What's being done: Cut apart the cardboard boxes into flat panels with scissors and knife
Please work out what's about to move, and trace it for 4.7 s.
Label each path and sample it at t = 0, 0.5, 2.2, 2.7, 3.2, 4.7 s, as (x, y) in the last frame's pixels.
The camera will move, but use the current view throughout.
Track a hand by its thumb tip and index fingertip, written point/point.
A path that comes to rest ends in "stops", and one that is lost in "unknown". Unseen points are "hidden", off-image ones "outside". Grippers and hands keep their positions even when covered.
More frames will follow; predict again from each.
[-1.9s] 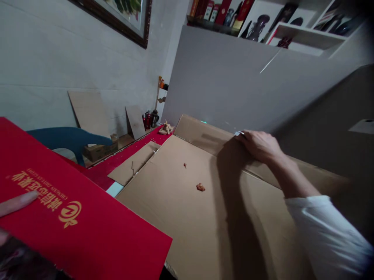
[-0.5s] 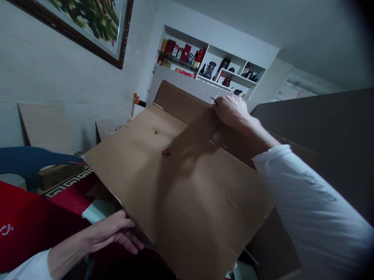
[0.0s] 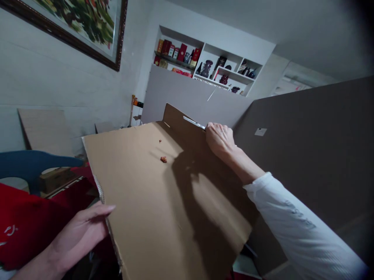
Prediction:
large brown cardboard panel with red flap: (172, 194) (124, 190) (128, 208) (148, 189) (153, 193) (149, 194)
slim metal knife: (196, 123) (182, 155) (180, 201) (157, 196) (162, 217) (152, 242)
left hand: (117, 205)/(120, 188) (122, 148)/(125, 136) unknown
right hand: (212, 132)/(208, 134) (192, 172)/(193, 156) (174, 194)/(170, 195) (164, 215)/(156, 201) (165, 229)/(156, 212) (173, 243)/(164, 225)

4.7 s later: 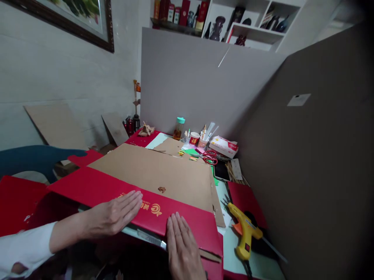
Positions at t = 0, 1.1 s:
large brown cardboard panel with red flap: (149, 187) (149, 169)
slim metal knife: (153, 240) (199, 171)
left hand: (124, 211)/(145, 206) (119, 198)/(122, 173)
right hand: (178, 241)/(166, 221) (200, 180)/(193, 166)

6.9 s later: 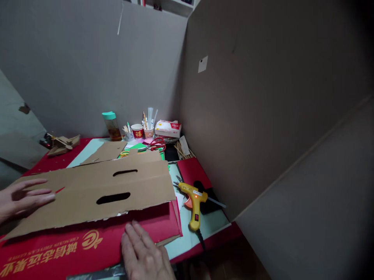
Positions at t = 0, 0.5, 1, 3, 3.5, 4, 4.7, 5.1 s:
slim metal knife: (105, 273) (105, 273) (105, 273) (105, 273) (105, 273) (146, 259) (181, 277) outside
cardboard piece with two handle slots: hidden hidden (157, 107) (114, 142) stops

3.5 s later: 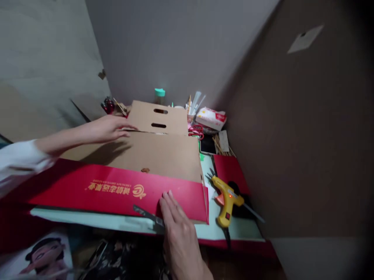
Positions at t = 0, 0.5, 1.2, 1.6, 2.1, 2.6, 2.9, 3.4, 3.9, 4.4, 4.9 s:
large brown cardboard panel with red flap: (131, 167) (131, 167) (131, 167) (131, 167) (138, 173) (145, 179) (147, 182) (144, 174) (134, 180) stops
slim metal knife: (152, 218) (181, 229) (205, 260) (193, 256) (196, 263) (205, 275) outside (182, 265) (179, 257) (170, 260) (162, 262)
left hand: (130, 136)/(135, 132) (131, 189)/(146, 174) (130, 191)/(148, 180) (137, 188)/(148, 177) (155, 190)/(152, 176) (159, 193)/(149, 183) (156, 202)/(147, 193) (161, 200)/(176, 192) (162, 203)/(176, 196) stops
right hand: (179, 227)/(159, 199) (188, 235)/(177, 204) (205, 261)/(192, 271) (198, 274)/(186, 274) (193, 268)/(183, 268) (199, 263)/(188, 272) (185, 255)/(176, 266) (179, 259)/outside (177, 246)/outside (171, 254)/outside (162, 258)/outside

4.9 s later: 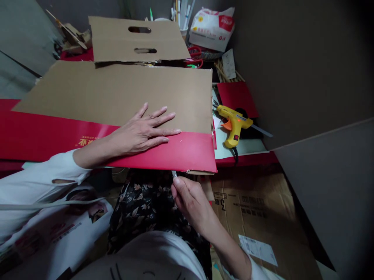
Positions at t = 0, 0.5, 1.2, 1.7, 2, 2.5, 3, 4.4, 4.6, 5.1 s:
large brown cardboard panel with red flap: (120, 113) (120, 113) (120, 113) (120, 113) (120, 113) (120, 113) (120, 113) (117, 111) (115, 109) (100, 113)
slim metal knife: (175, 178) (167, 177) (155, 183) (147, 178) (142, 186) (136, 185) (129, 182) (157, 172) (155, 171) (151, 172)
left hand: (167, 139)/(179, 132) (167, 140)/(180, 133) (167, 140)/(180, 133) (167, 140)/(180, 133) (167, 140)/(180, 133) (167, 138)/(179, 131) (166, 137)/(179, 132) (140, 137)/(166, 137) (128, 146)/(152, 138) unknown
right hand: (176, 177)/(177, 202) (166, 179)/(167, 204) (153, 184)/(153, 208) (145, 181)/(147, 206) (143, 190)/(141, 216) (137, 190)/(135, 215) (127, 186)/(127, 212) (156, 170)/(156, 185) (155, 172)/(156, 187) (149, 168)/(149, 187)

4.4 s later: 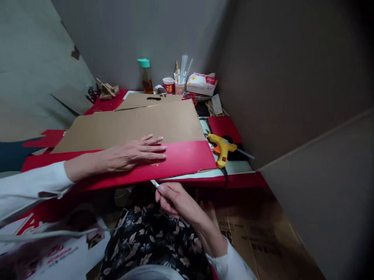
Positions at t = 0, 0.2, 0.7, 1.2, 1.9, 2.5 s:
large brown cardboard panel with red flap: (134, 140) (133, 139) (125, 141) stops
slim metal knife: (158, 187) (156, 187) (153, 187) (149, 188) (136, 201) (127, 204)
left hand: (147, 158)/(166, 158) (137, 165)/(155, 159) unknown
right hand: (157, 185)/(156, 199) (156, 186)/(156, 202) (151, 183)/(150, 202) (148, 188)/(149, 209) (136, 202)/(137, 228) (128, 206)/(128, 235)

